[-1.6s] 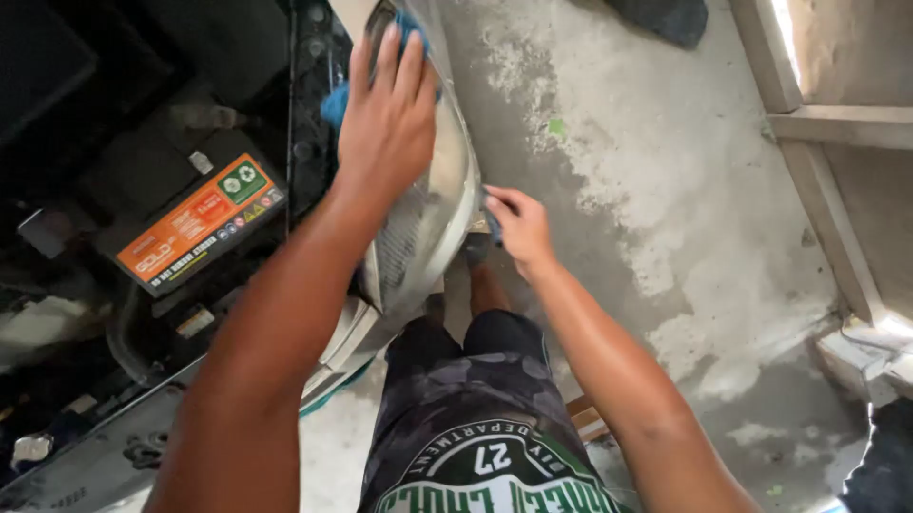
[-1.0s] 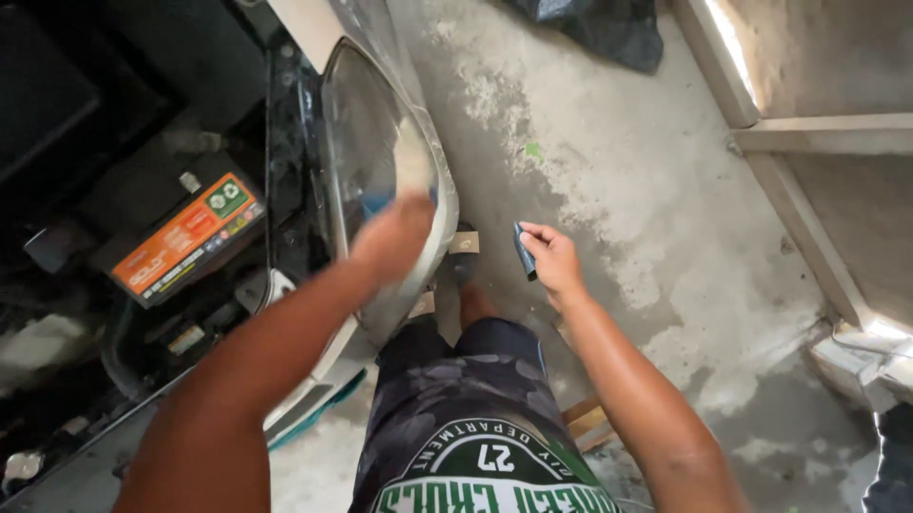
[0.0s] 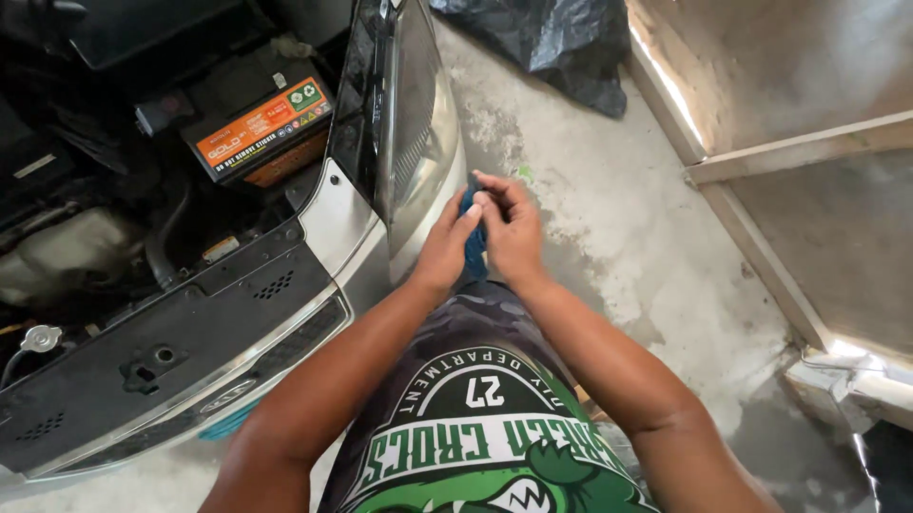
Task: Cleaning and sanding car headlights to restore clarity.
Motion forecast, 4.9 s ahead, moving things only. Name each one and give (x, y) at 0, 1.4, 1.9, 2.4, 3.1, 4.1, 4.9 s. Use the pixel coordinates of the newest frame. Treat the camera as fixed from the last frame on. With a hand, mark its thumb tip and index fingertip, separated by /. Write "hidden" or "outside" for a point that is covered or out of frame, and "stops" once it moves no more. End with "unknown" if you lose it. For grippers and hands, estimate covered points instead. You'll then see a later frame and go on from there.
blue cloth: (474, 245) (648, 32) outside outside outside (390, 125) (396, 116)
dark folded sandpaper: (478, 217) (653, 84) outside outside (523, 95) (488, 110) (419, 154)
left hand: (472, 209)/(476, 188) (645, 59)/(642, 44) outside outside (513, 95)/(511, 92) (481, 124)/(473, 130) (416, 162)/(418, 179)
right hand: (479, 198)/(479, 181) (665, 53)/(657, 40) outside outside outside (440, 106)/(405, 133) (402, 76)/(397, 119)

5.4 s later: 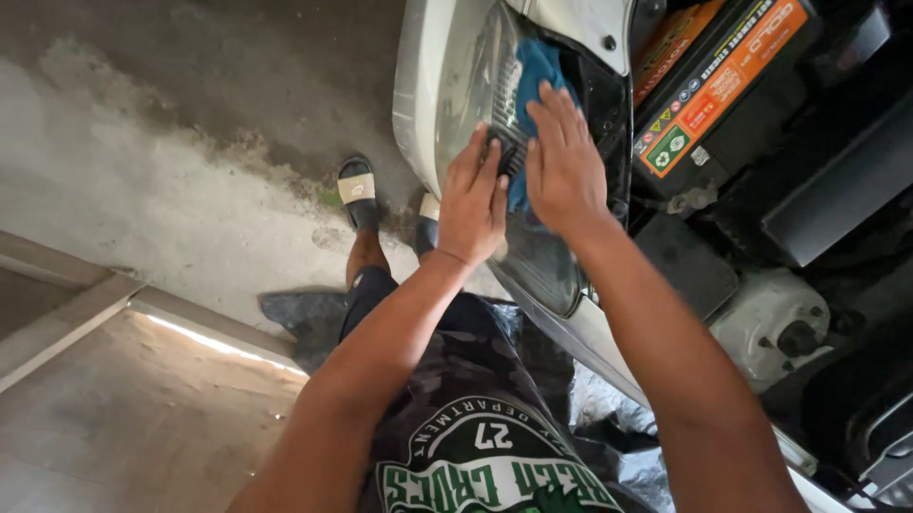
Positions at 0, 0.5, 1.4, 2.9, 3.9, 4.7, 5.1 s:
blue cloth: (534, 100) (522, 70) (516, 56) (522, 48) (523, 46) (520, 46) (521, 53)
dark folded sandpaper: (501, 151) hidden hidden (494, 59) (496, 32) (486, 2) (483, 68)
left hand: (504, 179)/(497, 141) (473, 119)/(469, 82) (472, 136)/(478, 90) (500, 96)/(480, 31) (486, 54)/outside (479, 6)/outside (471, 89)/(472, 33)
right hand: (535, 144)/(536, 106) (535, 94)/(528, 58) stops

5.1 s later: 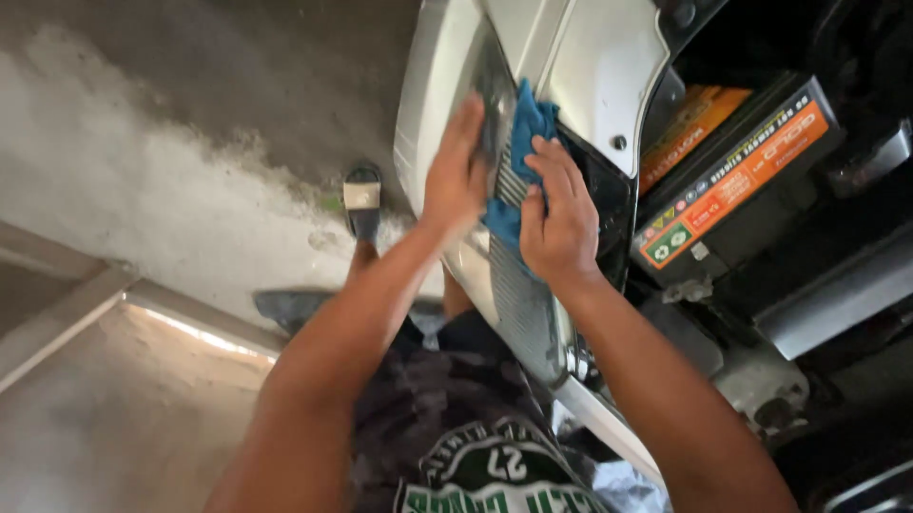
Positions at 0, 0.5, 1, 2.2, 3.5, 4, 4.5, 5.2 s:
blue cloth: (525, 150) (525, 150) (521, 149) (545, 142) (541, 147) (545, 144) (544, 144) (548, 134)
dark folded sandpaper: (486, 137) (496, 123) (495, 128) (474, 260) (464, 254) (461, 249) (462, 197) (499, 252)
left hand: (473, 155)/(477, 103) (484, 135)/(488, 78) (486, 150)/(487, 94) (470, 275)/(465, 231) (455, 257)/(445, 216) (462, 262)/(452, 227) (458, 203)/(444, 170) (484, 255)/(480, 207)
right hand: (538, 188)/(531, 158) (542, 186)/(533, 154) (540, 193)/(537, 151) (522, 202)/(519, 150) (523, 193)/(518, 146) (524, 193)/(518, 147) (524, 193)/(518, 146) (529, 200)/(520, 155)

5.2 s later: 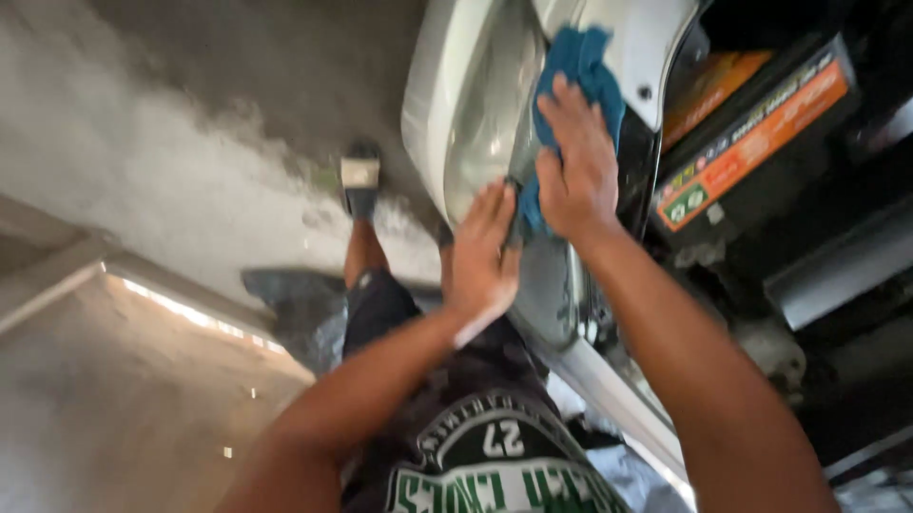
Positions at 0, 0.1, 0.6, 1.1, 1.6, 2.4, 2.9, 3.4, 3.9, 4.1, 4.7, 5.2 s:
blue cloth: (573, 86) (571, 95) (563, 100) (571, 88) (571, 91) (555, 111) (553, 117) (549, 122) (503, 57) (459, 189) (575, 248) (586, 249)
dark folded sandpaper: (514, 214) (498, 164) (497, 108) (500, 82) (505, 56) (522, 119) (520, 84) (480, 121) (418, 226) (365, 220) (510, 283) (542, 282)
left hand: (498, 218)/(498, 165) (493, 190)/(487, 141) (492, 119)/(486, 75) (497, 95)/(487, 59) (499, 84)/(493, 42) (510, 142)/(513, 84) (507, 106)/(510, 53) (477, 131)/(469, 96) (405, 242)/(409, 215) (356, 230)/(358, 204) (499, 299)/(507, 258) (527, 297)/(550, 251)
right hand: (549, 156)/(543, 107) (548, 154)/(542, 104) (545, 160)/(541, 109) (548, 158)/(544, 108) (553, 157)/(547, 106) (543, 148)/(554, 101) (537, 149)/(555, 99) (528, 156)/(543, 107) (461, 106)/(471, 58) (449, 239)/(445, 205) (577, 275)/(580, 245) (588, 277)/(594, 240)

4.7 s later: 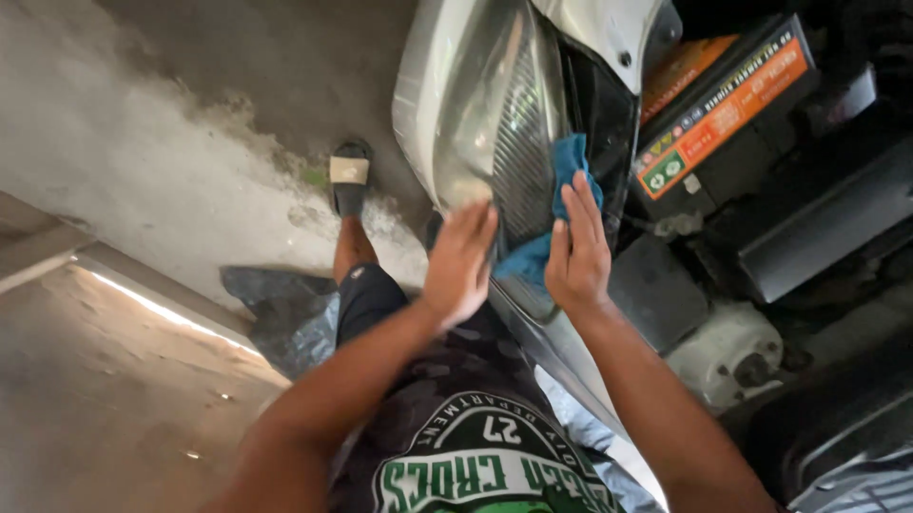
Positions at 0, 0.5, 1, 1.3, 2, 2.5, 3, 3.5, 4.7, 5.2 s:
blue cloth: (559, 200) (570, 199) (569, 210) (564, 203) (568, 208) (570, 201) (570, 195) (571, 203) (545, 99) (544, 98)
dark folded sandpaper: (495, 239) (527, 239) (537, 246) (536, 111) (514, 242) (528, 227) (531, 229) (511, 235) (473, 175) (475, 177)
left hand: (484, 258)/(493, 211) (511, 256)/(535, 204) (520, 254)/(544, 206) (528, 132)/(532, 74) (503, 248)/(518, 197) (507, 229)/(535, 189) (511, 239)/(538, 196) (496, 248)/(513, 199) (472, 191)/(473, 144) (463, 193)/(471, 139)
right hand: (561, 228)/(564, 196) (572, 229)/(577, 189) (567, 236)/(576, 196) (566, 228)/(573, 187) (565, 228)/(569, 190) (565, 227)/(571, 190) (566, 231)/(571, 192) (567, 228)/(570, 190) (539, 107)/(559, 46) (544, 106)/(557, 45)

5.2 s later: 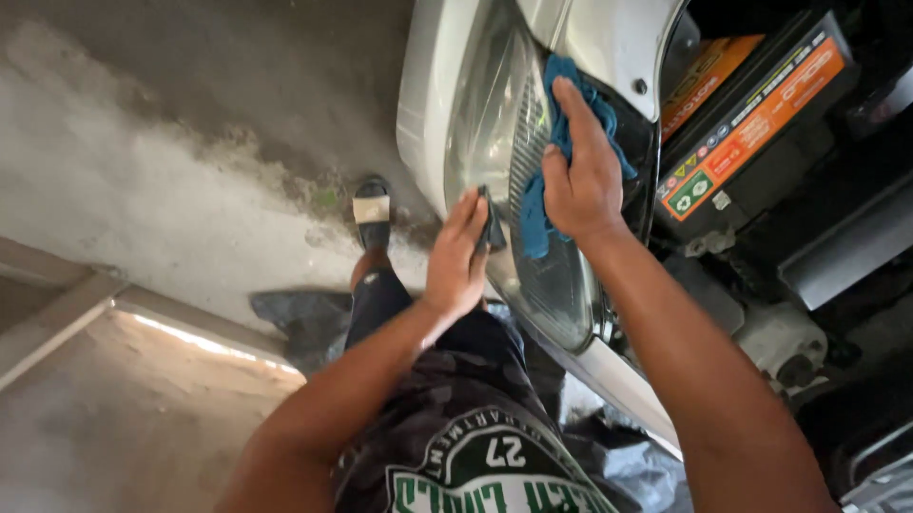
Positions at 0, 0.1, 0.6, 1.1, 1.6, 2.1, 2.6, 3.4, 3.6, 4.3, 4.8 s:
dark folded sandpaper: (491, 221) (490, 170) (467, 210) (501, 181) (524, 152) (532, 104) (514, 56) (513, 48) outside stops
left hand: (479, 235)/(483, 186) (480, 194)/(480, 141) (467, 225)/(459, 184) (498, 214)/(498, 161) (505, 170)/(516, 112) (520, 131)/(526, 76) (505, 80)/(501, 29) (496, 63)/(497, 11) (490, 15)/outside (491, 6)/outside (489, 17)/outside

